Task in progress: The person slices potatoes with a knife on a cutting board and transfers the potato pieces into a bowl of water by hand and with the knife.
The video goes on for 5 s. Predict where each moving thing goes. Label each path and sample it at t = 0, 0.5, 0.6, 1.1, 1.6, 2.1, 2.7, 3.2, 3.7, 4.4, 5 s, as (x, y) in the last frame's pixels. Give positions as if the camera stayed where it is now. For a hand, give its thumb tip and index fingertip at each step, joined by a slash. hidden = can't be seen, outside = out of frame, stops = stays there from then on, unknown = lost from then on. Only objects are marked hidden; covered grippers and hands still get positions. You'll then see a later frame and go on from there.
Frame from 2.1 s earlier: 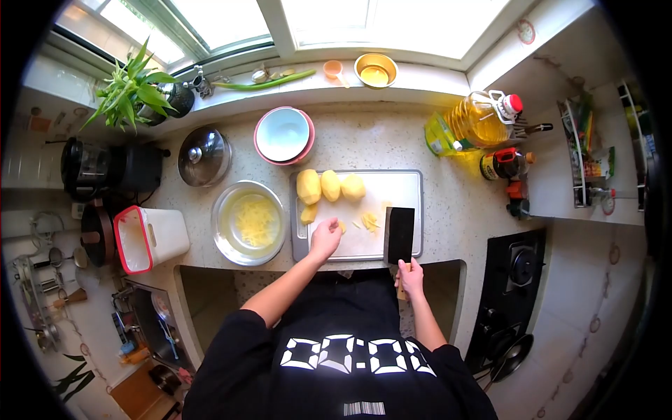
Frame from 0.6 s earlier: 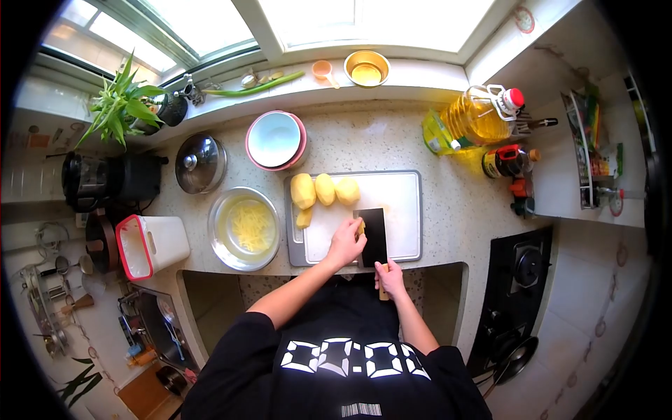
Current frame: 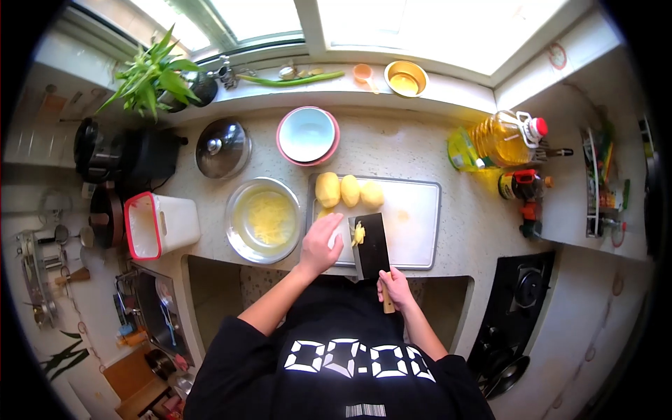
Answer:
cleaver with wooden handle: (373, 253) (301, 227) (299, 228) (341, 220) (402, 233) (409, 245) (383, 258) stops
small bunch of potato bits: (358, 233) (272, 212) (266, 212) hidden hidden hidden hidden hidden hidden hidden hidden
peeled potato chunk: (322, 214) (322, 214) (322, 214) (322, 214) (343, 223) (365, 232) stops
left hand: (339, 234)/(341, 216) (298, 242)/(286, 219) (291, 239)/(279, 218) (290, 231)/(283, 213) (343, 235)/(331, 213) (359, 246)/(365, 235) (364, 246)/(371, 237) (360, 246)/(367, 238) (362, 246)/(368, 238) (359, 248)/(365, 240) (362, 244)/(369, 234)
right hand: (380, 271)/(379, 276) (311, 248)/(315, 251) (309, 248)/(312, 251) (349, 244)/(351, 247) (402, 255)/(403, 262) (408, 279)/(415, 266) (389, 285)/(399, 283) stops

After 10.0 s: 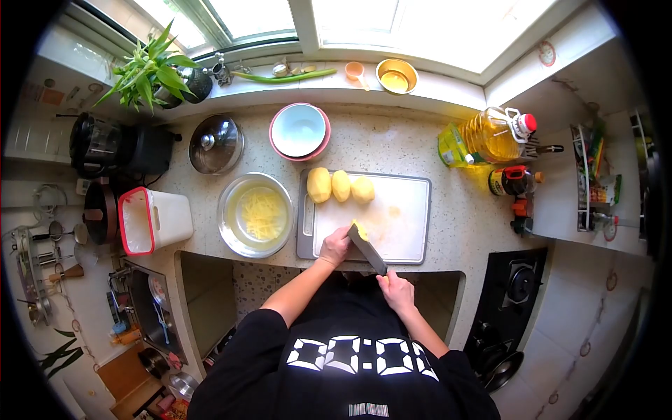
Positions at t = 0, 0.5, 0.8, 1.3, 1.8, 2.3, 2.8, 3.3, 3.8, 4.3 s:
cleaver with wooden handle: (371, 253) (368, 251) (368, 247) (377, 243) (364, 238) (295, 236) (272, 236) (262, 233) (267, 241) (353, 229)
bunch of potato strips: (361, 230) (361, 230) (361, 227) (371, 221) (356, 212) (278, 217) (237, 213) (240, 215) hidden hidden
left hand: (352, 237)/(357, 228) (349, 238)/(354, 230) (349, 239)/(353, 233) (349, 242)/(352, 237) (326, 244)/(326, 236) (291, 253)/(283, 235) (254, 229)/(245, 214) (251, 236)/(242, 223) (238, 223)/(232, 210) (275, 230)/(274, 217)
right hand: (378, 277)/(388, 281) (374, 276)/(388, 279) (373, 269)/(386, 273) (380, 267)/(395, 268) (371, 264)/(390, 261) (313, 260)/(331, 250) (280, 258)/(297, 247) (272, 256)/(288, 246) (278, 262)/(294, 253) (360, 257)/(361, 264)

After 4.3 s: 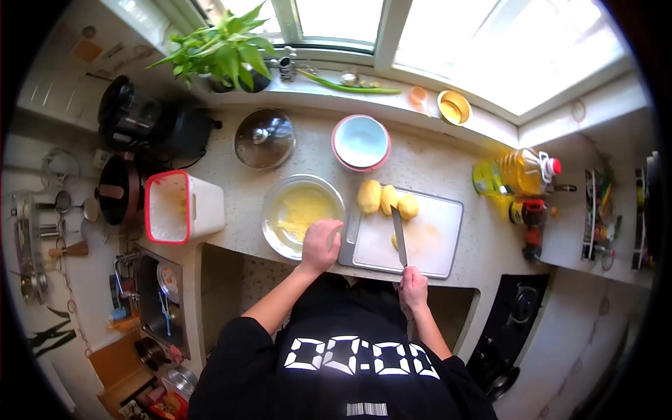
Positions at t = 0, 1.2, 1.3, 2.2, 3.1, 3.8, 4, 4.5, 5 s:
cleaver with wooden handle: (400, 241) (410, 262) (410, 262) (415, 257) (407, 264) (407, 261) (407, 258) (409, 262) (407, 264)
left hand: (337, 235)/(339, 223) (394, 266)/(396, 257) (394, 266)/(396, 256) (391, 264)/(401, 247) (391, 263)/(395, 254) (388, 264)/(390, 255) (390, 263)/(392, 253) (389, 259)/(400, 244) (385, 263)/(389, 252)
right hand: (405, 268)/(403, 275) (416, 285)/(425, 290) (415, 285)/(424, 290) (416, 279)/(421, 285) (411, 287)/(421, 291) (410, 282)/(420, 288) (409, 280)/(418, 285) (413, 285)/(419, 291) (410, 287)/(419, 291)

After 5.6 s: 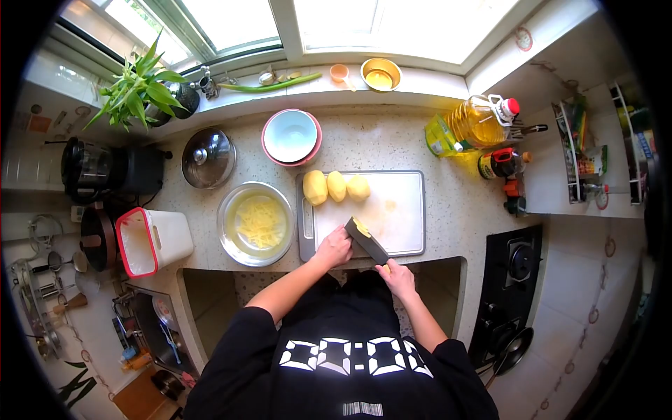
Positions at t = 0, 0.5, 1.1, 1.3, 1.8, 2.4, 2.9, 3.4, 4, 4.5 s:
right hand: (377, 266)/(390, 271) (378, 266)/(390, 271) (382, 265)/(393, 271) (385, 261)/(392, 269) (392, 254)/(392, 269) (381, 264)/(394, 268) (383, 261)/(393, 266) (391, 253)/(394, 266) (382, 265)/(393, 271) (380, 266)/(391, 270)

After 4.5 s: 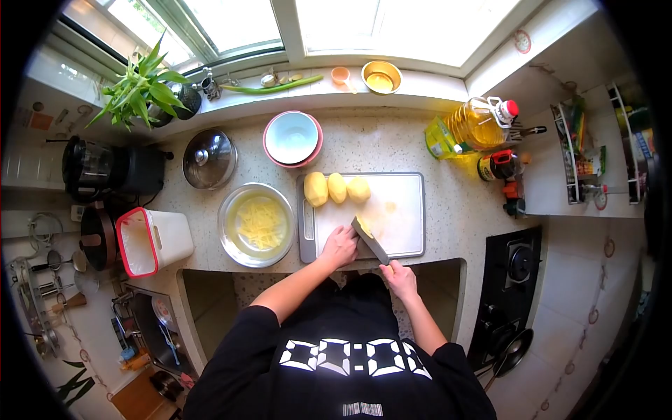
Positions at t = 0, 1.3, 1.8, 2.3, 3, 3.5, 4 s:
cleaver with wooden handle: (374, 245) (337, 241) (285, 244) (285, 251) (291, 253) (308, 246) (377, 237)
bunch of thin potato slices: (365, 226) (322, 220) (262, 233) (257, 230) (263, 230) hidden hidden
left hand: (355, 251)/(357, 237) (312, 265)/(311, 253) (280, 261)/(268, 247) (268, 245)/(257, 233) (276, 255)/(270, 239) (259, 239)/(239, 218) (349, 252)/(354, 235)
right hand: (380, 267)/(391, 271) (349, 268)/(369, 264) (303, 266)/(319, 255) (299, 269)/(314, 259) (303, 273)/(317, 262) (322, 271)/(338, 265) (387, 264)/(391, 270)

